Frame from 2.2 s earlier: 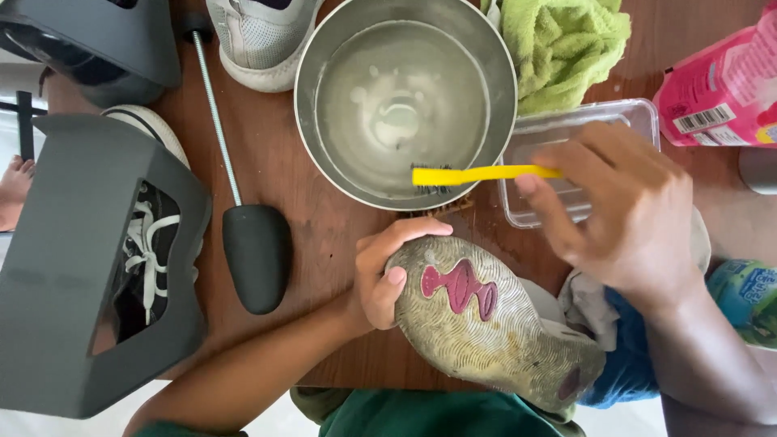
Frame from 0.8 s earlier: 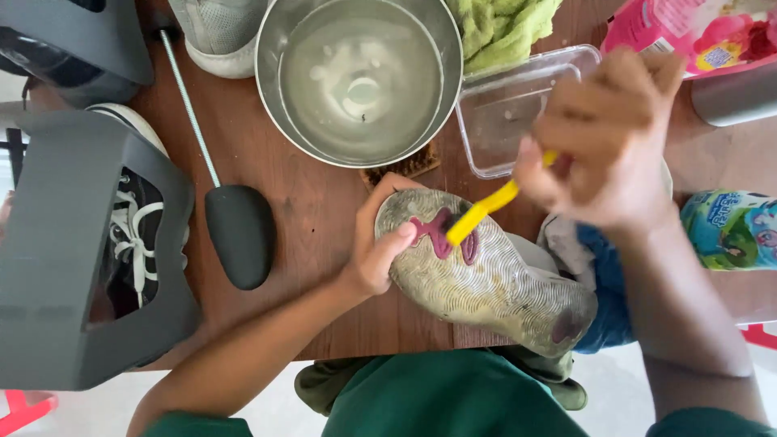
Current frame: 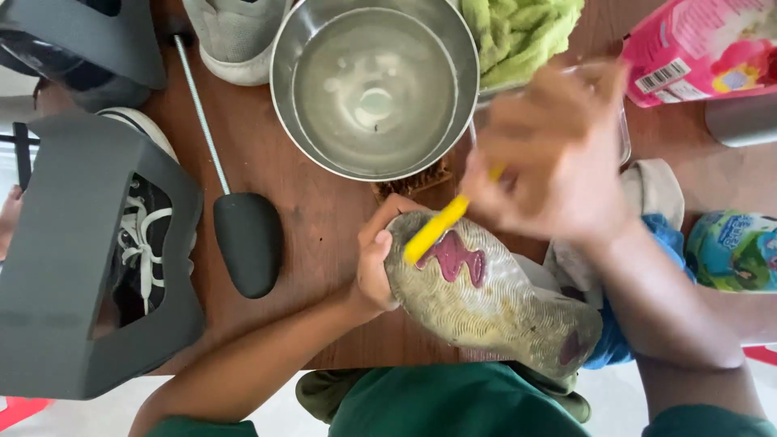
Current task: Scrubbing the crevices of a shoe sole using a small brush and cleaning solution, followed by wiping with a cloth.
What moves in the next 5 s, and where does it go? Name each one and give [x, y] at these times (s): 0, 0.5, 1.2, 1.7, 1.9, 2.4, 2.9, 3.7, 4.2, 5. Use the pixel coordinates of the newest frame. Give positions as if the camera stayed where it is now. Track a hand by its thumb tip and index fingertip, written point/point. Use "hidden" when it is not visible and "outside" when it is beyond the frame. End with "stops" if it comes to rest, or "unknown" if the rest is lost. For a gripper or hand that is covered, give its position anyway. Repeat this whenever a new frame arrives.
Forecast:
small yellow brush: [456, 210] [436, 234] [450, 187] [443, 196] [430, 241] [469, 215] [472, 190] [450, 287] [471, 195] [445, 239]
dirty-soled sneaker with maroon tread patches: [492, 297] [496, 299] [493, 292] [498, 297] [499, 304] [497, 303] [501, 304] [510, 314] [509, 310] [506, 309]
left hand: [393, 232]/[428, 229] [390, 230]/[428, 225] [393, 236]/[393, 220] [385, 228]/[420, 223] [382, 221]/[434, 226] [383, 218]/[437, 222] [386, 227]/[430, 230] [405, 229]/[430, 231] [400, 233]/[427, 234] [397, 230]/[427, 235]
right hand: [478, 145]/[512, 172] [461, 162]/[490, 187] [472, 132]/[495, 159] [467, 142]/[493, 174] [457, 163]/[479, 194] [479, 147]/[513, 173] [480, 139]/[516, 169] [462, 201]/[494, 223] [484, 141]/[518, 168] [453, 181]/[491, 209]

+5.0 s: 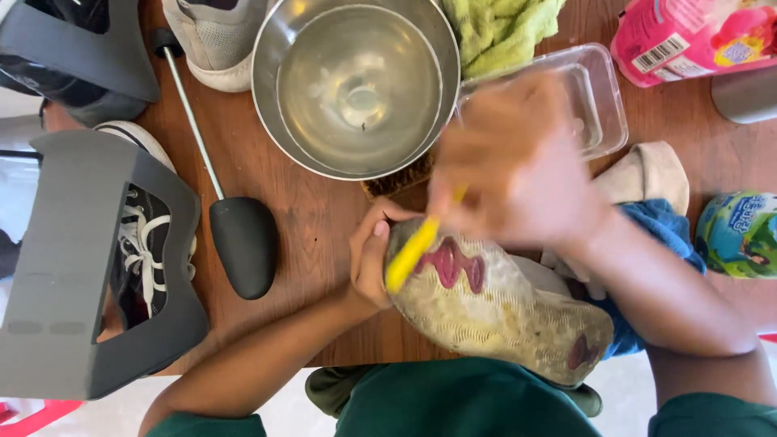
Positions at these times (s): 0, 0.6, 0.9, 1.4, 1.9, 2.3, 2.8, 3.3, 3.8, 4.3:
small yellow brush: [425, 235] [431, 213] [440, 200] [462, 133] [480, 148] [448, 140] [431, 132] [459, 129] [457, 147] [475, 138]
dirty-soled sneaker with maroon tread patches: [495, 303] [496, 306] [492, 307] [506, 321] [489, 298] [462, 276] [456, 258] [461, 253] [469, 261] [486, 269]
left hand: [381, 227]/[415, 231] [383, 231]/[414, 239] [366, 234]/[410, 242] [427, 270]/[442, 230] [389, 236]/[408, 186] [373, 225]/[387, 170] [379, 214]/[392, 170] [386, 216]/[395, 170] [421, 242]/[423, 190] [440, 273]/[438, 203]
right hand: [429, 176]/[470, 202] [441, 152]/[478, 182] [445, 142]/[490, 173] [482, 75]/[525, 108] [520, 164]/[504, 134] [485, 168]/[475, 153] [459, 155]/[458, 151] [485, 151]/[491, 144] [501, 160]/[483, 138] [527, 145]/[504, 138]

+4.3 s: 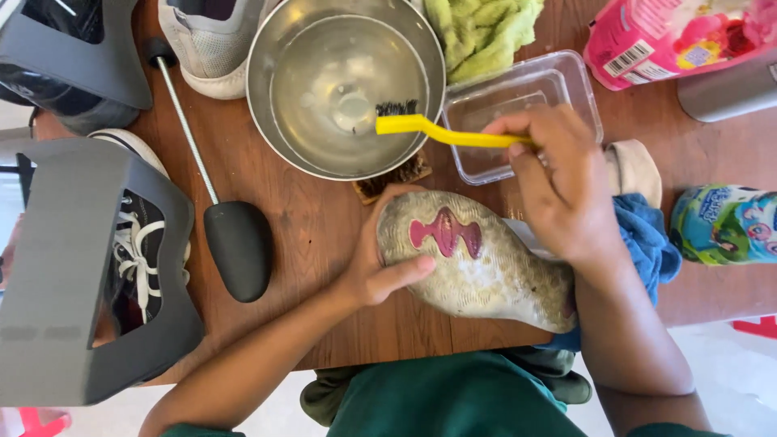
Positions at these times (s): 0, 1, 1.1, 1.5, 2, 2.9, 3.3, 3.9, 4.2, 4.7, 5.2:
small yellow brush: [461, 137] [479, 246] [497, 205] [458, 265] [477, 189] [486, 203] [483, 185] [464, 174] [463, 190] [426, 276] [443, 197]
dirty-soled sneaker with maroon tread patches: [476, 261] [483, 258] [484, 259] [485, 260] [485, 264] [486, 263] [486, 267] [491, 270] [490, 271] [489, 281] [489, 273]
left hand: [433, 266]/[428, 200] [412, 228]/[411, 192] [410, 226]/[408, 191] [411, 227]/[409, 194] [410, 228]/[409, 197] [402, 220]/[408, 200] [403, 220]/[411, 200] [380, 207]/[408, 204] [373, 208]/[406, 208] [376, 214]/[406, 212] [362, 224]/[413, 207]
right hand: [510, 142]/[489, 137] [478, 179]/[515, 201] [494, 151]/[534, 168] [465, 195]/[487, 191] [481, 137]/[517, 161] [473, 153]/[520, 176] [484, 133]/[524, 162] [485, 121]/[519, 155] [476, 136]/[513, 171] [433, 198]/[468, 222] [469, 124]/[502, 161]

